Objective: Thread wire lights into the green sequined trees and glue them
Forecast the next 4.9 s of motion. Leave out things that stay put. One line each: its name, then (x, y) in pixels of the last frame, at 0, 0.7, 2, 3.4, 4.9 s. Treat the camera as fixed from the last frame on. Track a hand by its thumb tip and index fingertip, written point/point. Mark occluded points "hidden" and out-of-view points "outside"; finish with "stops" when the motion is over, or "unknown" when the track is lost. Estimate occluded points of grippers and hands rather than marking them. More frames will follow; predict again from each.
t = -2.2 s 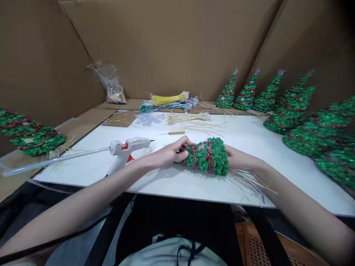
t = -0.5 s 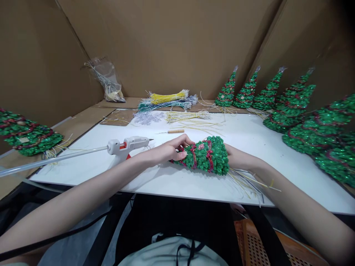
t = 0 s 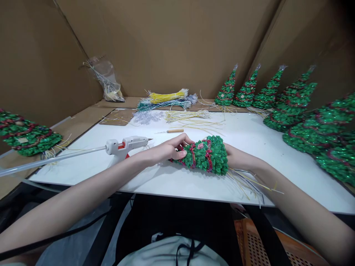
green sequined tree with red garland: (205, 155) (205, 155) (202, 160) (208, 166) (230, 155)
left hand: (187, 155)/(193, 148) (186, 146)/(195, 141) (174, 161)/(185, 147) (171, 154)/(189, 152) (184, 132)/(183, 127)
right hand: (206, 162)/(198, 156) (208, 165)/(196, 157) (226, 177)/(210, 174) (239, 213)/(195, 180) (269, 184)/(233, 171)

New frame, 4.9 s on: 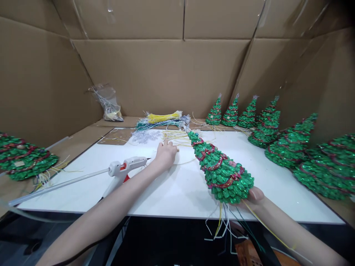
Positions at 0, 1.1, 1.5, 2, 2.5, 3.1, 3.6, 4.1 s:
green sequined tree with red garland: (221, 172) (213, 173) (213, 176) (210, 178) (205, 185) (198, 189) stops
wooden-handled awl: (176, 150) (189, 115) (187, 120) (186, 121) (175, 132) (160, 153) (168, 146) (174, 145)
left hand: (180, 151)/(179, 145) (179, 93)/(192, 129) (175, 97)/(188, 133) (180, 103)/(187, 132) (171, 117)/(174, 142) (154, 142)/(157, 166) (165, 135)/(165, 157) (172, 134)/(170, 156)
right hand: (254, 197)/(225, 187) (234, 199)/(204, 172) (232, 204)/(203, 174) (228, 206)/(201, 181) (223, 202)/(203, 200) (217, 200)/(227, 197) (215, 198)/(228, 195) (219, 198)/(227, 197)

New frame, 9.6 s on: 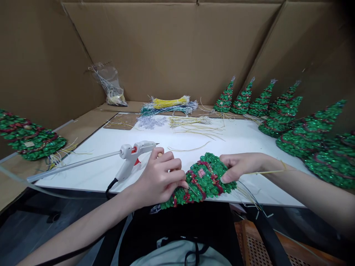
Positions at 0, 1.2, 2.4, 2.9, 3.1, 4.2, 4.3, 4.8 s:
green sequined tree with red garland: (201, 181) hidden (204, 170) (204, 170) (204, 170) (198, 162) stops
wooden-handled awl: (166, 164) (164, 158) (175, 169) (180, 168) (172, 158) hidden hidden hidden
left hand: (187, 178)/(179, 182) (187, 170)/(180, 173) (185, 171)/(183, 172) (195, 172)/(182, 172) (197, 167)/(185, 170) (189, 162)/(178, 165) stops

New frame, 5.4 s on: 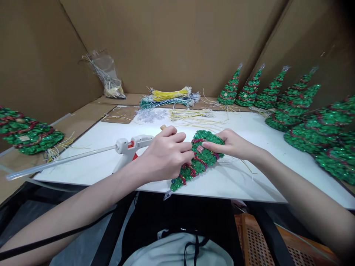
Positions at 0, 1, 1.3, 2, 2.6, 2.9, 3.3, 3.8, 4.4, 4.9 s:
green sequined tree with red garland: (199, 157) (199, 158) (199, 159) (200, 158) (199, 158) (198, 157) (199, 157) (200, 156) (200, 157) (210, 156)
wooden-handled awl: (168, 133) (182, 130) (180, 131) (177, 131) (171, 135) hidden hidden hidden hidden hidden
left hand: (187, 153)/(181, 160) (194, 147)/(190, 156) (191, 148)/(188, 158) (189, 148)/(187, 157) (189, 149)/(187, 158) (188, 157)/(180, 161) (189, 161)/(179, 165) (185, 157)/(179, 165) (187, 159)/(179, 163) (180, 146)/(181, 148)
right hand: (202, 147)/(226, 149) (201, 147)/(227, 149) (201, 147)/(226, 148) (201, 147)/(225, 149) (201, 147)/(223, 151) (202, 146)/(225, 149) (203, 147)/(225, 152) (202, 148)/(224, 152) (204, 145)/(226, 150) (215, 143)/(239, 143)

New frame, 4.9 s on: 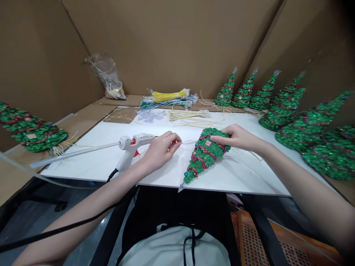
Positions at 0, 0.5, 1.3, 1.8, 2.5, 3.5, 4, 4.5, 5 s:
thin pale wire light: (189, 142) (189, 142) (189, 142) (189, 142) (189, 142) (189, 142) (188, 140) (226, 102) hidden
left hand: (178, 143)/(180, 145) (177, 147)/(179, 150) (208, 181)/(192, 175) (194, 172)/(186, 165) (185, 164)/(184, 154) (171, 156)/(174, 155) (171, 158)/(175, 157) (203, 128)/(208, 116) (215, 139)/(214, 147)
right hand: (210, 140)/(232, 140) (217, 144)/(238, 141) (227, 138)/(225, 136) (231, 147)/(236, 146) (234, 170)/(239, 161) (204, 129)/(207, 127) (208, 137)/(209, 136) (220, 113)/(221, 116) (232, 136)/(230, 136)

